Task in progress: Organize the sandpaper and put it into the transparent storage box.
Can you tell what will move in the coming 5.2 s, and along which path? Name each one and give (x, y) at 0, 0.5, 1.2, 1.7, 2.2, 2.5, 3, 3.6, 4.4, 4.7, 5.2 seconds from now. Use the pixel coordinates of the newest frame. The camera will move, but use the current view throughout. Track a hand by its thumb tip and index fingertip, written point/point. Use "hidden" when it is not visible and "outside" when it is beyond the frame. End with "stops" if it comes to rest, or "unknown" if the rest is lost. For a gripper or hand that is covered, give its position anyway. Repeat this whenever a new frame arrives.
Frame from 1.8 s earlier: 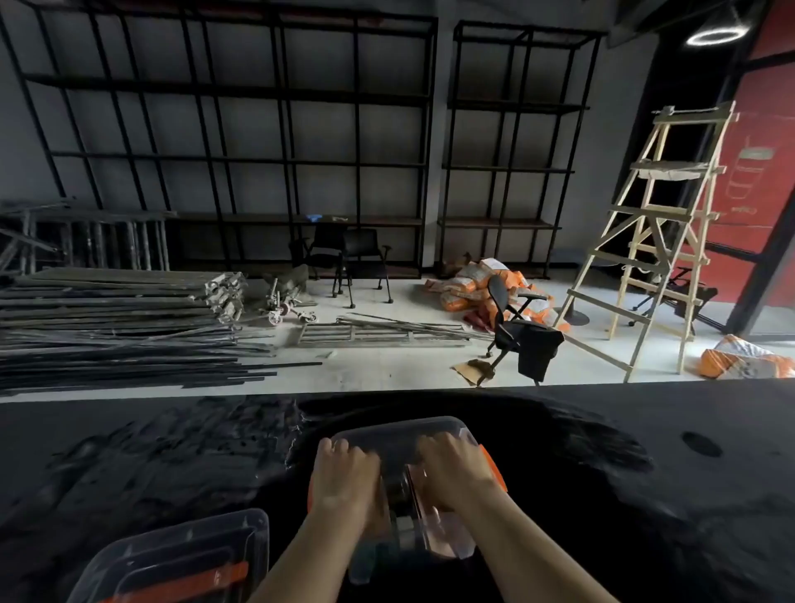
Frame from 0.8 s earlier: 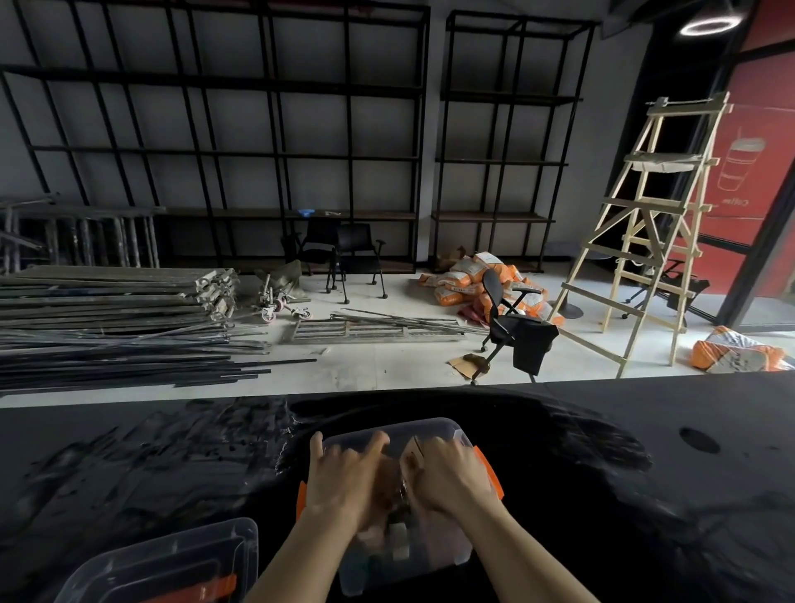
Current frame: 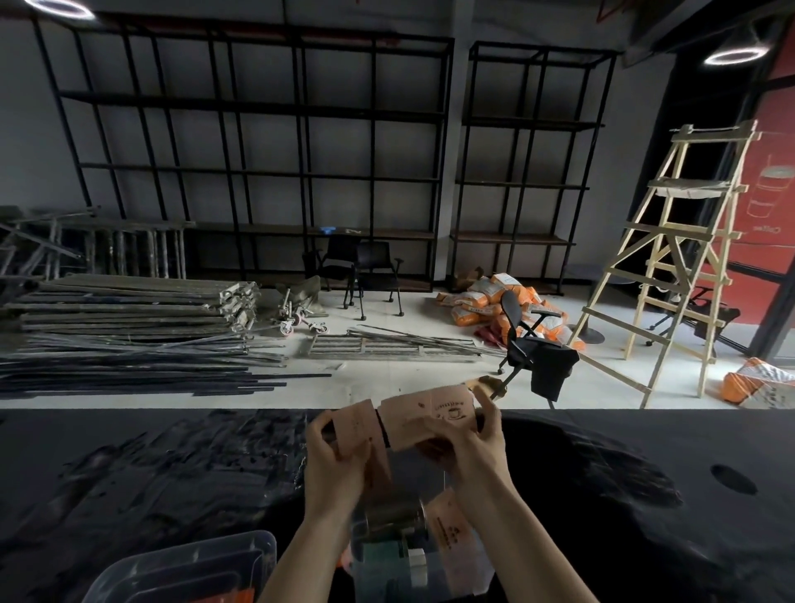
brown sandpaper stack: (429, 414) (403, 415) (399, 443) (392, 432) (393, 426) (432, 448) (491, 457) (492, 455) (430, 449) (435, 423) (424, 431)
brown sandpaper sheet: (360, 438) (367, 405) (366, 415) (364, 423) hidden hidden hidden hidden hidden hidden hidden
brown sandpaper sheet: (452, 532) (452, 532) (452, 532) (452, 532) (452, 532) (452, 532) (460, 535) (452, 515) hidden hidden hidden
left hand: (366, 439)/(341, 414) (393, 426)/(380, 411) (384, 449)/(386, 429) (369, 448)/(366, 421) (388, 445)/(388, 441) (413, 439)/(427, 452) (438, 529)/(459, 494) (431, 472)/(454, 464) (438, 404)/(401, 367) (441, 421)/(443, 414) (405, 424)/(392, 407)
right hand: (418, 424)/(455, 393) (402, 437)/(412, 439) (414, 436)/(411, 455) (421, 422)/(415, 436) (400, 442)/(399, 452) (444, 436)/(444, 445) (500, 445)/(504, 456) (500, 447)/(501, 456) (436, 433)/(418, 428) (436, 443)/(430, 424) (445, 430)/(444, 422)

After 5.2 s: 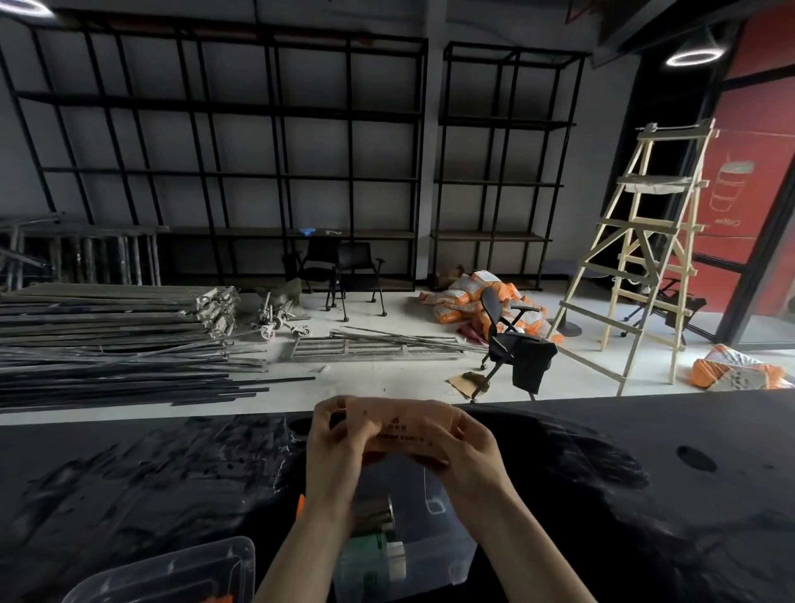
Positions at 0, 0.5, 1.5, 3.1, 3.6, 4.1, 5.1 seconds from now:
transparent storage box with orange latches: (400, 528) (400, 528) (400, 528) (381, 513) stops
brown sandpaper stack: (397, 426) (395, 430) (389, 435) (414, 491) (430, 515) (431, 526) (432, 555)
left hand: (378, 421)/(365, 405) (352, 401)/(360, 415) (331, 399)/(346, 412) (414, 484)/(411, 480) (446, 506)/(434, 503) (432, 537)/(407, 490) (426, 531)/(434, 506)
right hand: (418, 425)/(416, 417) (424, 382)/(407, 420) (419, 395)/(414, 421) (454, 465)/(454, 463) (451, 473)/(455, 467) (460, 462)/(455, 465) (459, 464)/(456, 465)

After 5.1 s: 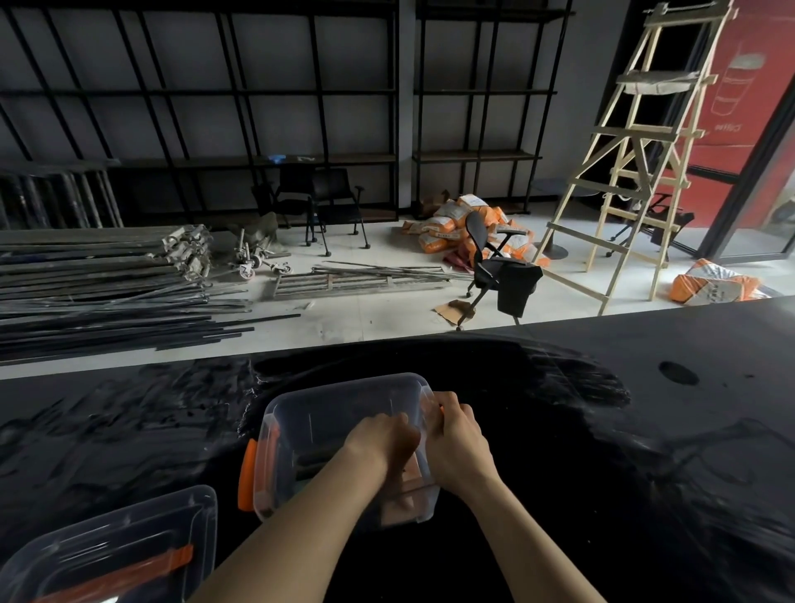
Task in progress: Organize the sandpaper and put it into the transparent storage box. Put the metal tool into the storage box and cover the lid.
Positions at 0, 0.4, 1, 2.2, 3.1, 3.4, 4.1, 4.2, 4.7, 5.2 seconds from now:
transparent storage box with orange latches: (345, 451) (345, 452) (351, 459) (357, 460) (357, 460) (357, 460) (357, 460) (357, 459) (359, 457) (370, 452)
clear lid with orange handle: (116, 556) (116, 556) (116, 556) (116, 556) (116, 556) (116, 556) (116, 556) (116, 556) (116, 556) (116, 587)
shiny metal cylindrical tool: (312, 469) (335, 469) (361, 469) (308, 443) stops
left hand: (397, 467)/(406, 440) (377, 470)/(412, 457) (343, 453)/(372, 453) (275, 435)/(264, 389) (287, 449)/(263, 389) (299, 451)/(266, 389) (270, 437)/(262, 385) (270, 439)/(262, 386) (260, 410)/(239, 379) outside
right hand: (430, 399)/(428, 400) (430, 401)/(428, 403) (431, 409)/(429, 402) (342, 480)/(351, 469) (326, 420)/(339, 441) (309, 413)/(313, 452) (351, 457)/(367, 483) (347, 457)/(360, 481) (410, 401)/(419, 366) (393, 402)/(416, 364)

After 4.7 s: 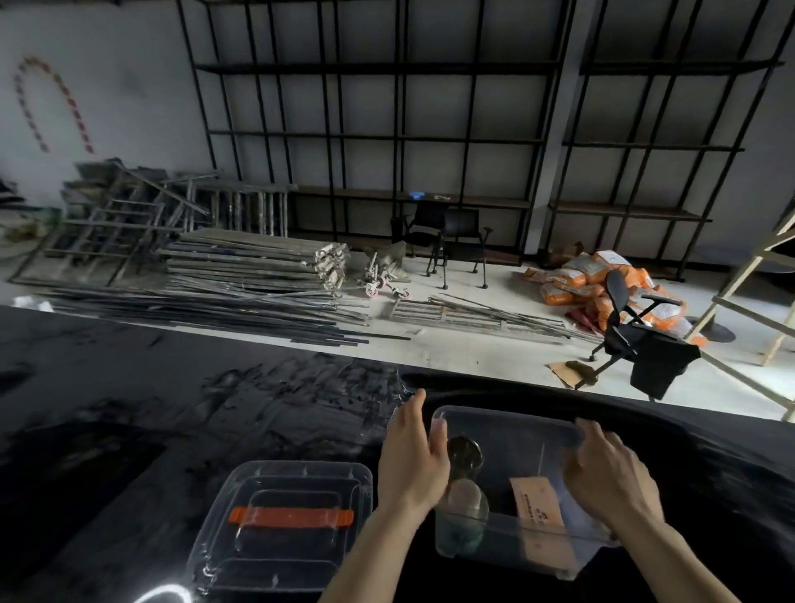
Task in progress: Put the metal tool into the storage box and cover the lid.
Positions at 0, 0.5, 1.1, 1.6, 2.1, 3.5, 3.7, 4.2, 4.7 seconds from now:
transparent storage box with orange latches: (515, 487) (517, 488) (511, 490) (511, 490) (511, 490) (517, 507) (517, 502) (566, 505) (593, 526)
clear lid with orange handle: (286, 522) (292, 524) (285, 447) (398, 376) (517, 343) (517, 464) (516, 460) (567, 464) (595, 491)
brown sandpaper stack: (542, 520) (542, 520) (542, 520) (542, 520) (542, 520) (542, 520) (542, 520) (542, 520) (640, 555)
shiny metal cylindrical tool: (463, 456) (463, 456) (463, 456) (463, 456) (463, 456) (463, 456) (463, 456) (463, 456) (542, 472)
green bottle with white cap: (463, 513) (463, 513) (463, 513) (463, 513) (463, 513) (463, 513) (463, 513) (463, 513) (530, 526)
left hand: (440, 414)/(422, 383) (240, 505)/(206, 492) (205, 411)/(205, 418) (320, 350)/(313, 349) (422, 339)/(425, 303) (449, 431)/(433, 410) (447, 426)/(409, 417) (491, 415)/(475, 403) (538, 455)/(525, 449)
right hand: (569, 450)/(580, 418) (551, 446)/(576, 415) (468, 395)/(469, 390) (491, 361)/(476, 352) (605, 360)/(603, 344) (585, 446)/(616, 455) (580, 442)/(595, 471) (652, 462)/(646, 463) (689, 490)/(681, 518)

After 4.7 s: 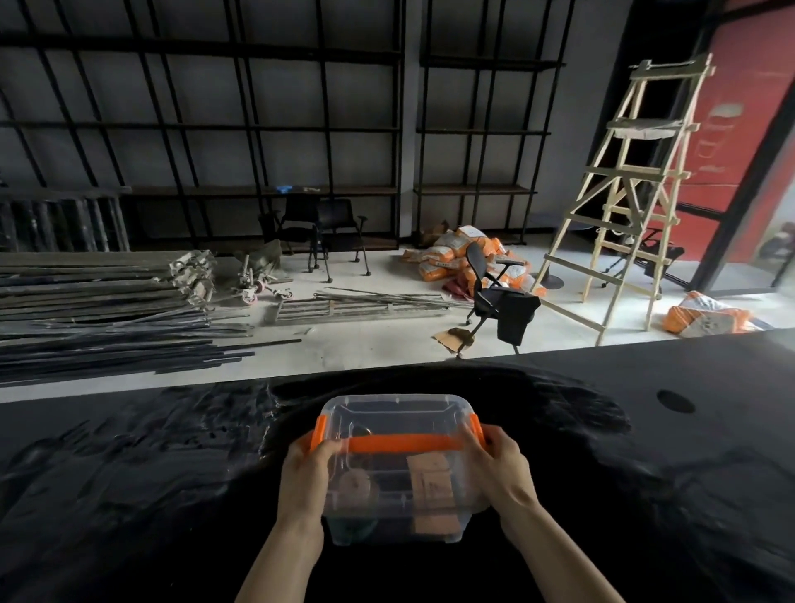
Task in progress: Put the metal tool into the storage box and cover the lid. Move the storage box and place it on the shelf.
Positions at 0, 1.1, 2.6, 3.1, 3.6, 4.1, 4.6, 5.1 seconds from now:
transparent storage box with orange latches: (397, 482) outside outside outside outside outside outside outside
clear lid with orange handle: (397, 448) outside outside outside outside outside outside outside
brown sandpaper stack: (432, 491) outside outside outside outside outside outside outside
shiny metal cylindrical tool: (358, 445) outside outside outside outside outside outside outside
green bottle with white cap: (353, 504) outside outside outside outside outside outside outside
left hand: (345, 436)/(337, 432) outside outside outside outside outside outside outside

